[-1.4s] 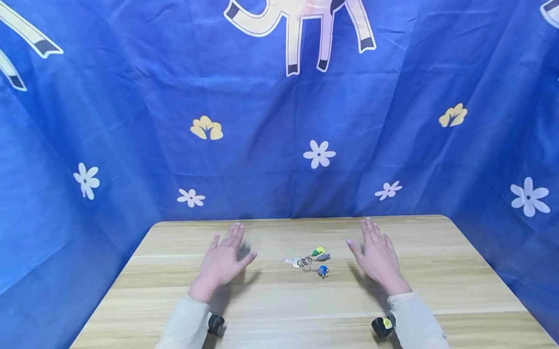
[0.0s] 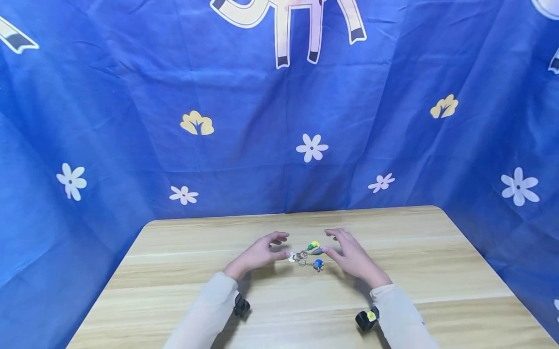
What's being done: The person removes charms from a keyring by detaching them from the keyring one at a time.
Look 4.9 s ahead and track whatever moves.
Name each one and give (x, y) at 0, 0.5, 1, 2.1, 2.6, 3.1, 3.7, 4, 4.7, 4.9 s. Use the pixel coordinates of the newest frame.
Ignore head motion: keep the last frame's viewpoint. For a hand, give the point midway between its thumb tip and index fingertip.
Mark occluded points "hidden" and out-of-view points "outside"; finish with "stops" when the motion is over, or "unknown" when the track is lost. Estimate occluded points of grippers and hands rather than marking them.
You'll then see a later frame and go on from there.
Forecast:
keyring with silver key, yellow-green charm and gray charm: (307, 252) (307, 252) (304, 253) (304, 255) (305, 256) (307, 257) (306, 262) (305, 264) (301, 272) (302, 273)
left hand: (274, 245) (279, 252) (281, 259) (283, 261) (286, 262) (287, 267) stops
right hand: (311, 240) (302, 248) (294, 258) (290, 264) (294, 262) (296, 257) (298, 253) stops

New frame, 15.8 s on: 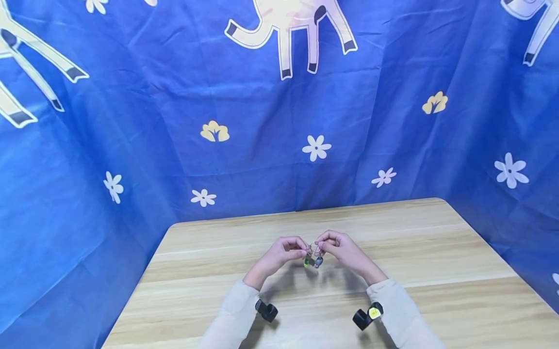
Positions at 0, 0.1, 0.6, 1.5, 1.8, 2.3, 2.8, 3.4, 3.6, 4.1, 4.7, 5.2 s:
keyring with silver key, yellow-green charm and gray charm: (308, 259) (308, 261) (304, 265) (302, 267) (307, 271) (312, 264) (309, 264) (307, 263) (305, 261) (303, 264) (300, 264) (298, 265)
blue figure charm with small ring: (318, 261) (320, 261) (316, 261) (319, 264) (320, 266) (320, 263) (320, 266) (325, 256) (323, 257) (329, 259) (326, 253) (326, 254)
right hand: (303, 245) (303, 245) (300, 247) (301, 248) (301, 249) (303, 248) (303, 248) (309, 244) (310, 242) (313, 245) (309, 240) (313, 234)

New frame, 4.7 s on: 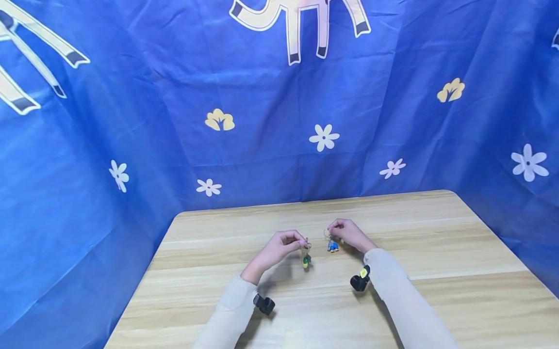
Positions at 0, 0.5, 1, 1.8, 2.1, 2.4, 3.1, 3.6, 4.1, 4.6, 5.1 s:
keyring with silver key, yellow-green charm and gray charm: (307, 256) (305, 257) (310, 256) (317, 261) (315, 262) (319, 265) (319, 260) (317, 257) (316, 258) (316, 263) (315, 263)
left hand: (291, 246) (290, 246) (294, 246) (299, 251) (296, 254) (297, 254) (295, 258) (297, 255) (297, 253) (294, 257) (295, 259)
right hand: (315, 232) (319, 226) (319, 225) (301, 252) (304, 251) stops

